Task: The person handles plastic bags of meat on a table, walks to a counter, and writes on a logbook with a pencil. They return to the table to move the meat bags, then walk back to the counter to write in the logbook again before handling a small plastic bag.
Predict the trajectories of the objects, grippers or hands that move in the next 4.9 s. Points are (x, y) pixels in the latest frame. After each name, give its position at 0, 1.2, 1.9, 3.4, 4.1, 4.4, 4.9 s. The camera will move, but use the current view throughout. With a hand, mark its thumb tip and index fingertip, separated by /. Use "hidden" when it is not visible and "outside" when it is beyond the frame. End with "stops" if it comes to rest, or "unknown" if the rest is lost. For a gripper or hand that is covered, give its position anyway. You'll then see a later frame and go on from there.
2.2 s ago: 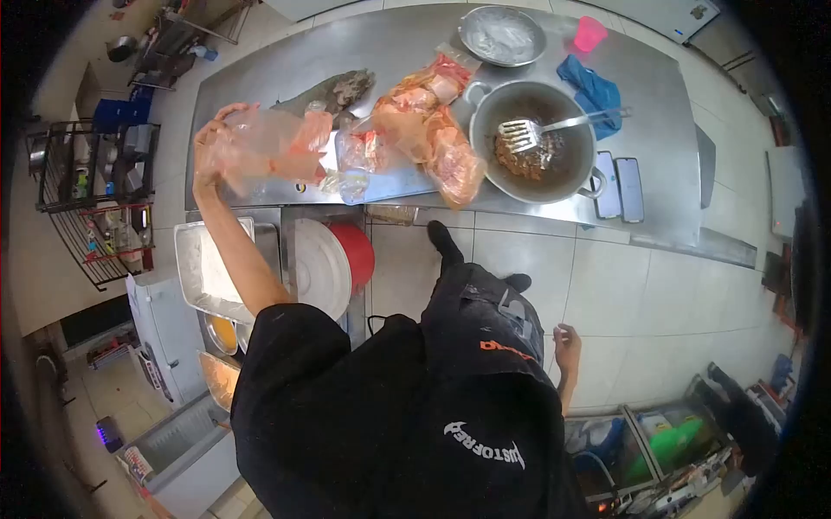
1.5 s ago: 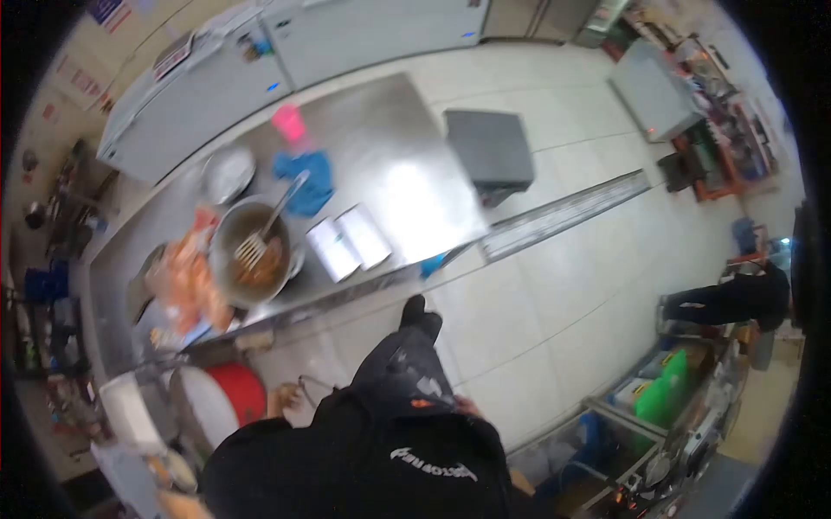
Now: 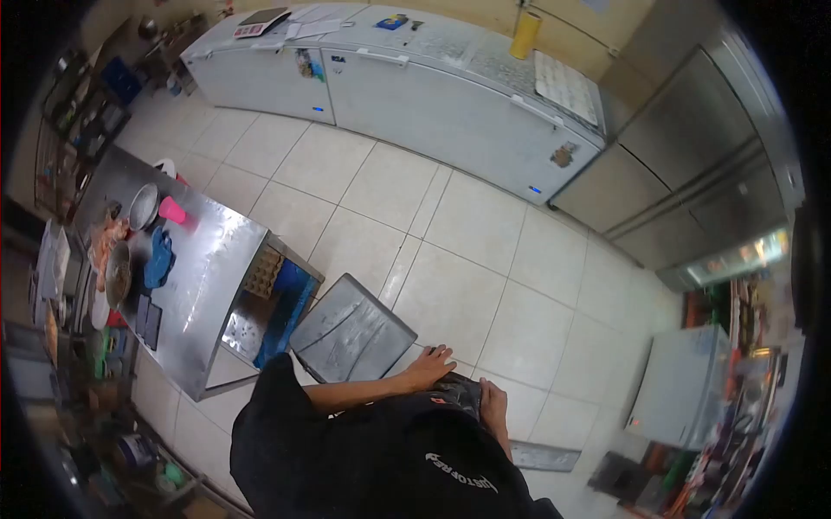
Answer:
dark green pencil: hidden (297, 22) (297, 22) hidden (330, 18) (329, 19) (318, 19)
left hand: (440, 382)/(455, 363) (323, 94)/(322, 96) (268, 46)/(266, 48) (290, 20)/(286, 21) (309, 16)/(308, 14) (307, 15)/(306, 13) (310, 16)/(318, 16)
right hand: (485, 384)/(483, 394) (358, 68)/(357, 69) (313, 20)/(314, 20) (307, 9)/(307, 7) (331, 13)/(334, 11) (331, 14)/(332, 14) (313, 14)/(315, 12)

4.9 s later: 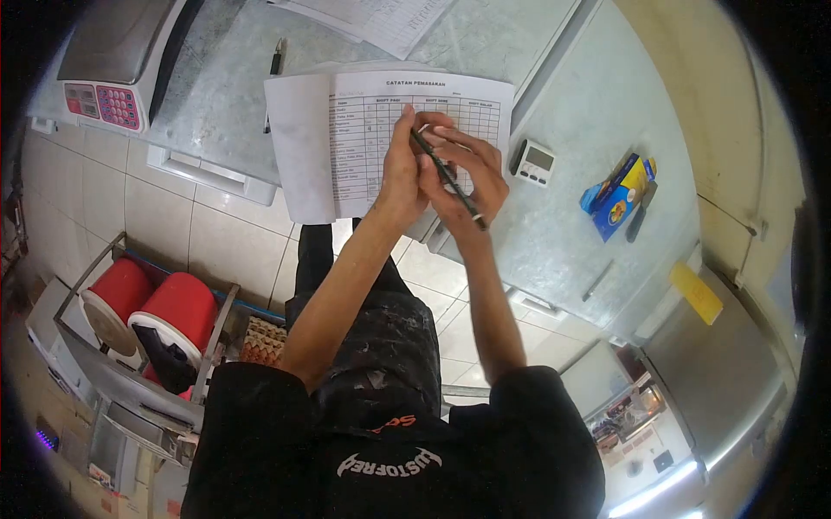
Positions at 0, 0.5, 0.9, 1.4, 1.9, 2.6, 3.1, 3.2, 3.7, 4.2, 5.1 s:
dark green pencil: (448, 178) (498, 109) (436, 125) (439, 122) (390, 58) (390, 58) (390, 58) (390, 58) (390, 58) (390, 58) (476, 144)
small white eraser: hidden hidden hidden hidden (404, 116) (420, 103) (415, 104) (402, 108) (420, 101) (406, 107) hidden
left hand: (394, 106)/(444, 118) (375, 122)/(380, 116) (362, 118)/(386, 92) (369, 88)/(375, 84) (407, 114)/(392, 90) (394, 132)/(394, 86) (390, 133)/(388, 83) (390, 129)/(385, 79) (387, 131)/(385, 81) (382, 129)/(381, 77) (392, 126)/(379, 74)
right hand: (427, 157)/(442, 148) (507, 94)/(478, 102) (426, 89)/(436, 83) (430, 89)/(438, 70) (398, 127)/(406, 101) (418, 114)/(421, 93) (409, 111)/(416, 106) (404, 111)/(409, 104) (417, 112)/(421, 108) (405, 118)/(406, 111) (424, 100)/(429, 99)

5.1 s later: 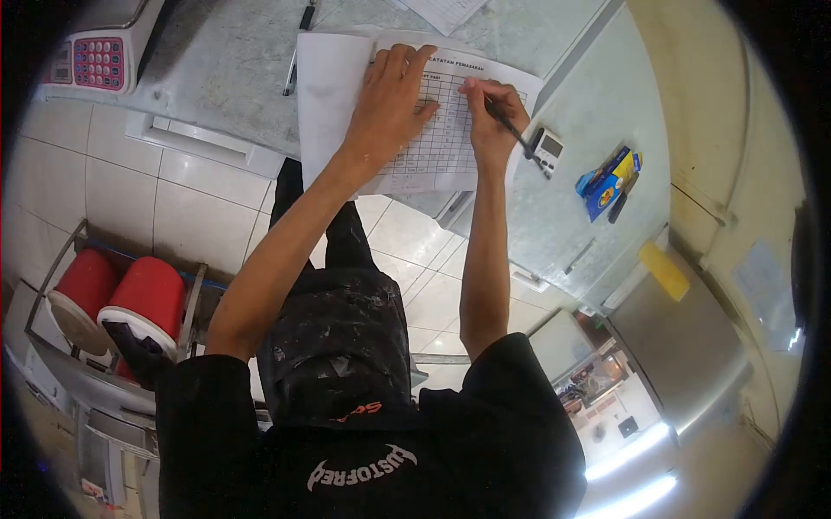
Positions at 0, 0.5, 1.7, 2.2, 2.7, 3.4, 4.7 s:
white paper logbook: (413, 114) (413, 116) (415, 119) (409, 113) (402, 106) (396, 108) (414, 123)
dark green pencil: (512, 131) (507, 128) (418, 96) (383, 141) (383, 139) (388, 143) (459, 141)
small white eraser: hidden hidden hidden (465, 92) (460, 93) (446, 91) hidden
left hand: (434, 103)/(434, 49) (434, 104)/(438, 52) (454, 88)/(446, 56) (420, 135)/(427, 94) (408, 134)/(417, 89) (401, 127)/(415, 84) (453, 186)/(466, 176)
right hand: (471, 82)/(476, 82) (463, 79)/(473, 100) (480, 4)/(493, 6) (462, 100)/(469, 89) (454, 99)/(463, 94) (443, 95)/(451, 95) (461, 100)/(481, 105)

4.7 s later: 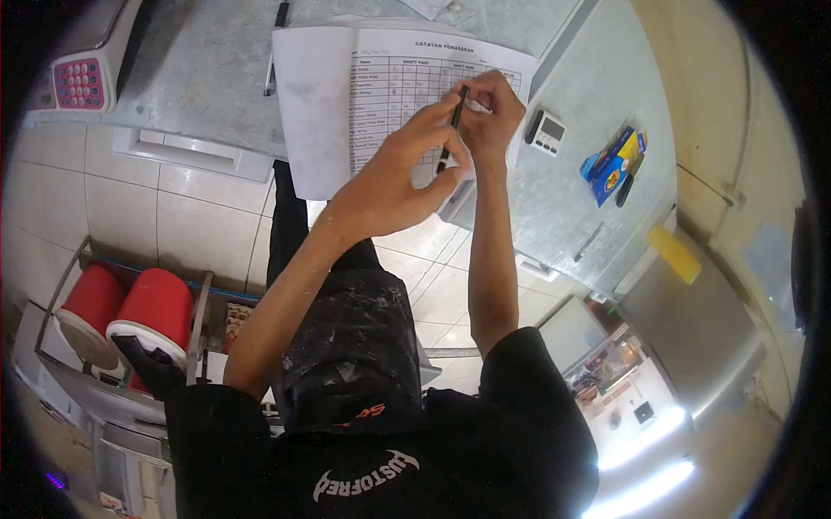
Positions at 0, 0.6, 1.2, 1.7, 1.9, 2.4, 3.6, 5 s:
bag of meat with red label: hidden hidden hidden (220, 444) (220, 444) (220, 444) (221, 444) (198, 461)
white paper logbook: (400, 112) (403, 113) (402, 106) (415, 102) stops
dark green pencil: (452, 128) (498, 123) (500, 124) (475, 155) (338, 315) hidden (215, 452) (191, 469)
left hand: (447, 176)/(461, 164) (402, 193)/(426, 167) (406, 190)/(423, 169) (354, 314)/(351, 295) (303, 358)/(285, 356) (358, 402)/(353, 402) (234, 456)/(234, 458) (236, 484)/(236, 484)
right hand: (452, 85)/(473, 88) (454, 70)/(462, 89) (458, 73)/(466, 94) (422, 121)/(428, 109) (297, 326)/(301, 321) (302, 310)/(316, 301) (220, 450)/(215, 454) (196, 472)/(193, 469)

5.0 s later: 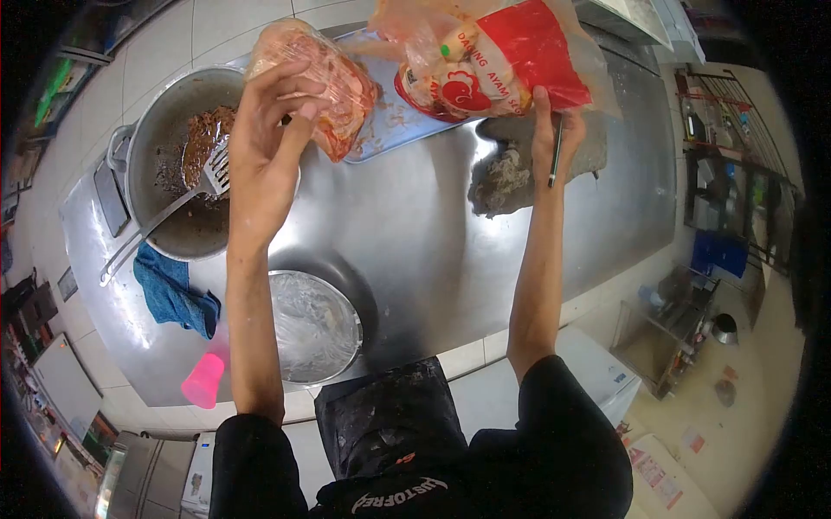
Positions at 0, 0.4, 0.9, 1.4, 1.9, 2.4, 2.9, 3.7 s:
bag of meat with red label: (486, 60) (394, 175) (400, 193) (400, 193) (400, 193) (400, 193) (400, 193) hidden
white paper logbook: (427, 509) (427, 509) (427, 509) (427, 509) (428, 514) (429, 493) outside hidden
dark green pencil: (557, 147) (430, 259) (427, 455) (393, 506) (414, 518) outside outside (211, 472)
left hand: (317, 107)/(307, 65) (333, 250)/(324, 215) (381, 473)/(384, 463) (460, 511)/(464, 504) outside (465, 492)/(469, 489) outside (299, 489)/(303, 485)
right hand: (538, 91)/(539, 90) (426, 228)/(417, 210) (429, 449)/(434, 452) (397, 503)/(396, 507) (418, 517)/outside outside outside (220, 474)/(213, 473)

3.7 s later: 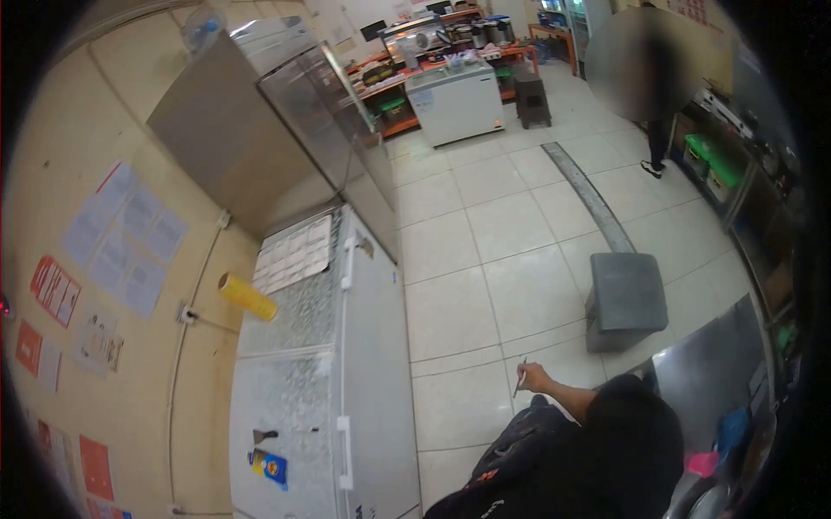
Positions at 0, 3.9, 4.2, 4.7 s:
dark green pencil: (521, 376) hidden (397, 87) (402, 97)
left hand: (441, 475)/(444, 480) (396, 61)/(398, 64) (400, 64)/(403, 67) (411, 91)/(416, 92)
right hand: (515, 389)/(519, 378) (396, 79)/(399, 78) (398, 87)/(400, 88) (405, 94)/(405, 98)

